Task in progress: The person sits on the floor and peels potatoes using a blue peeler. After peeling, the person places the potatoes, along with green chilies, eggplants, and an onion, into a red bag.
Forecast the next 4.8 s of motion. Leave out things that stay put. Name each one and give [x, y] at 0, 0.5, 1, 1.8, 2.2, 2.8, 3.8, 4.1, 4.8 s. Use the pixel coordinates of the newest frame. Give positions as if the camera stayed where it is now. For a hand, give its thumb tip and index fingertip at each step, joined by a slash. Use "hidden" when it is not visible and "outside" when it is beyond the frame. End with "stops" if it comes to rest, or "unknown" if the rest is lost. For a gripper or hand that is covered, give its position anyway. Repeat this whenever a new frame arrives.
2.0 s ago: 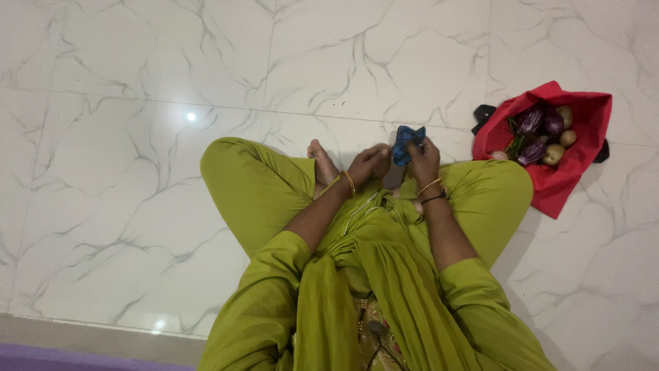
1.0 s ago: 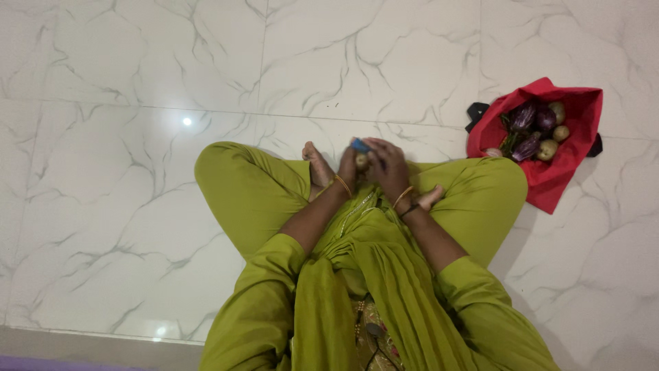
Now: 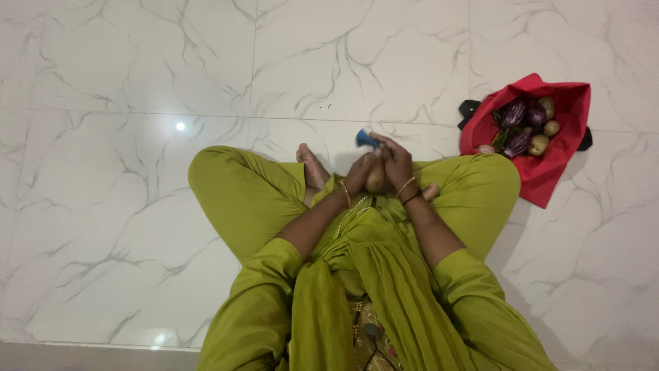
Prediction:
small blue cloth: [368, 140] [358, 142] [343, 154] [350, 158] [405, 109] [388, 81] [356, 132] [367, 132] [379, 129]
oval brown potato: [375, 176] [358, 158] [335, 143] [388, 134] [388, 134] [376, 87] hidden hidden [373, 150]
left hand: [372, 152]/[381, 153] [341, 137]/[361, 143] [319, 139]/[341, 143] [348, 144]/[357, 139] [354, 143]/[358, 140] [358, 145]/[360, 141] [337, 129]/[354, 131] [368, 138]/[373, 136] [369, 145]/[377, 137]
right hand: [382, 143]/[375, 130] [371, 150]/[360, 137] [357, 161]/[345, 148] [356, 155]/[349, 141] [414, 110]/[403, 95] [369, 101]/[371, 84] [348, 147]/[342, 130] [373, 129]/[365, 125] [387, 126]/[377, 120]

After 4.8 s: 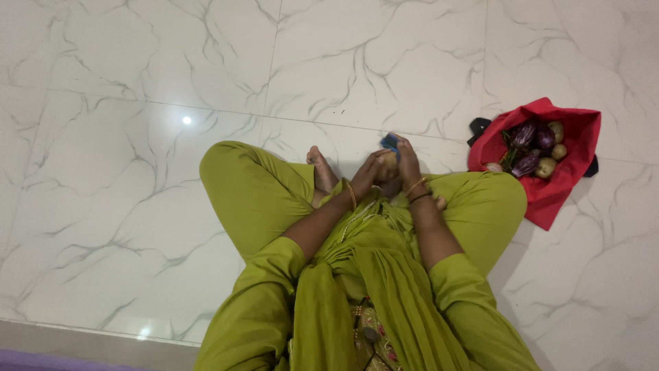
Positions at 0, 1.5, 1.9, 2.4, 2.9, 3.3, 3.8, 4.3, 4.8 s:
small blue cloth: [391, 143] [372, 146] [367, 149] [367, 152] [361, 165] [374, 148] [369, 148] [358, 157] [349, 155]
oval brown potato: [387, 164] [366, 160] [366, 163] [363, 163] [358, 151] [367, 163] [370, 170] [361, 171] [358, 166]
left hand: [382, 158]/[390, 151] [353, 142]/[373, 149] [355, 144]/[372, 152] [355, 144]/[359, 153] [346, 136]/[364, 152] [355, 144]/[372, 151] [362, 146]/[376, 153] [347, 142]/[368, 156] [337, 140]/[358, 151]
right hand: [400, 141]/[390, 134] [381, 154]/[373, 139] [379, 156]/[365, 142] [375, 161]/[363, 142] [374, 167]/[358, 155] [382, 154]/[373, 140] [380, 151]/[374, 141] [369, 161]/[359, 152] [364, 168]/[353, 154]

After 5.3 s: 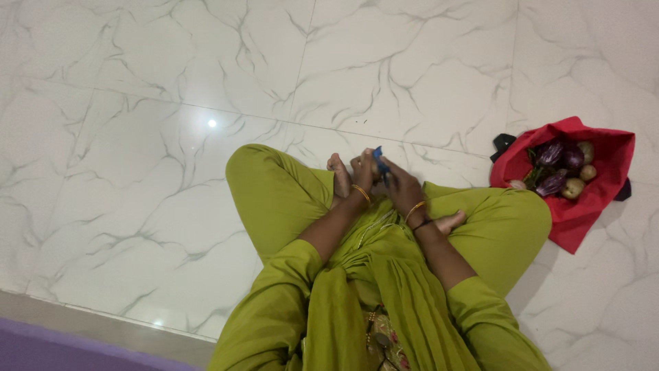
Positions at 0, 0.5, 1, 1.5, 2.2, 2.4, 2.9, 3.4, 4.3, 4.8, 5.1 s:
small blue cloth: [381, 162] [389, 157] [394, 159] [392, 159] [395, 158] [387, 168] [390, 160] [397, 160] [392, 166] [383, 167] [382, 166]
oval brown potato: [374, 169] [382, 171] [385, 172] [383, 171] [392, 176] [374, 168] [388, 175] [387, 178] [386, 183] [382, 186] [389, 187]
left hand: [367, 150]/[363, 157] [381, 159]/[376, 161] [376, 154]/[381, 161] [379, 159]/[379, 163] [387, 157]/[390, 163] [369, 148]/[369, 152] [381, 151]/[391, 158] [394, 160]/[401, 163] [375, 157]/[397, 168] [375, 163]/[389, 171] [366, 158]/[370, 166]
right hand: [389, 173]/[384, 157] [398, 172]/[392, 153] [400, 170]/[396, 152] [398, 167]/[394, 152] [402, 169]/[398, 158] [397, 173]/[392, 158] [399, 176]/[394, 157] [409, 172]/[401, 150] [402, 177]/[395, 159] [398, 177]/[388, 156] [390, 186]/[387, 159]

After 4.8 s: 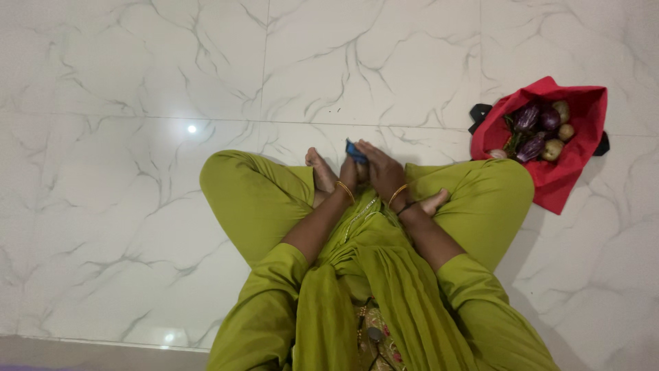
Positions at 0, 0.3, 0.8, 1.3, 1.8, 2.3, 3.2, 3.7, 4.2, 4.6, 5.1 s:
small blue cloth: [355, 153] [355, 151] [378, 150] [346, 159] [352, 155] [373, 154] [356, 162] [378, 154] [367, 147] [358, 155] [377, 144]
oval brown potato: [361, 170] [368, 170] [379, 170] [378, 173] [378, 175] [377, 178] [343, 155] [371, 175] [356, 156] [343, 140] [373, 159]
left hand: [351, 148]/[366, 154] [340, 145]/[347, 152] [374, 154]/[380, 154] [337, 141]/[350, 147] [337, 140]/[350, 148] [377, 157]/[379, 159] [330, 138]/[351, 146] [363, 146]/[379, 156] [355, 142]/[363, 152] [338, 136]/[344, 140] [385, 157]/[374, 147]
right hand: [372, 160]/[358, 141] [367, 170]/[359, 144] [393, 152]/[382, 142] [363, 168]/[349, 149] [366, 166]/[355, 144] [386, 155]/[378, 149] [363, 162]/[357, 151] [374, 144]/[382, 140] [368, 146]/[368, 136] [355, 159]/[356, 146] [388, 140]/[382, 139]

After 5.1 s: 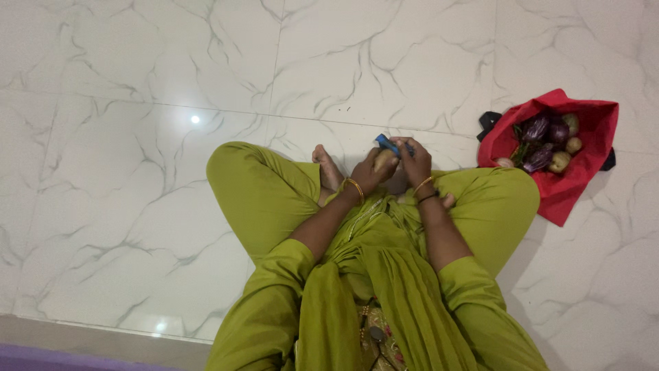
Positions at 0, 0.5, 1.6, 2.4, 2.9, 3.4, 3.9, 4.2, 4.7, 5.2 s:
small blue cloth: [389, 145] [381, 151] [498, 141] [550, 183] [544, 182] [561, 161] [391, 178] [386, 159] [384, 157] [378, 161]
oval brown potato: [384, 161] [365, 155] [338, 127] [315, 115] [313, 114] [319, 117] stops
round yellowish potato: [559, 162] [559, 162] [559, 162] [570, 164] [562, 167] [591, 146] [373, 168] [378, 175] [383, 180] [373, 176]
left hand: [397, 160]/[386, 148] [366, 140]/[358, 144] [345, 143]/[345, 117] [328, 139]/[325, 112] [340, 124]/[338, 102] [379, 155]/[371, 134] [362, 151]/[373, 154] [369, 155]/[385, 162] [378, 154]/[391, 167] [362, 152]/[379, 161]
right hand: [400, 142]/[394, 141] [381, 152]/[380, 143] [497, 136]/[506, 120] [545, 177]/[571, 146] [539, 179]/[575, 152] [572, 146]/[600, 135] [389, 168]/[387, 157] [392, 169]/[390, 153] [391, 161]/[390, 155] [380, 169]/[380, 158]

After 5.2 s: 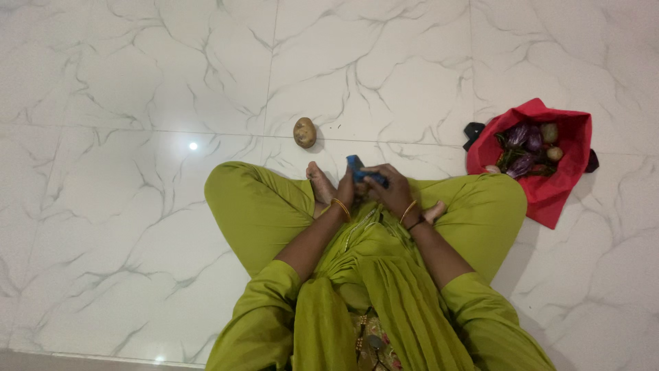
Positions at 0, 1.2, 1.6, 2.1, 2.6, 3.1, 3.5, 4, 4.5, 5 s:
round yellowish potato: [360, 188] [358, 190] [349, 169] [371, 190] [364, 188] [357, 189] [357, 181] [365, 182] [366, 189] [356, 184]
left hand: [349, 165]/[366, 174] [348, 167]/[363, 176] [337, 160]/[346, 164] [357, 165]/[370, 178] [355, 166]/[370, 176] [352, 170]/[363, 178] [348, 162]/[351, 173] [355, 163]/[363, 174] [353, 164]/[370, 178] [355, 162]/[355, 172]

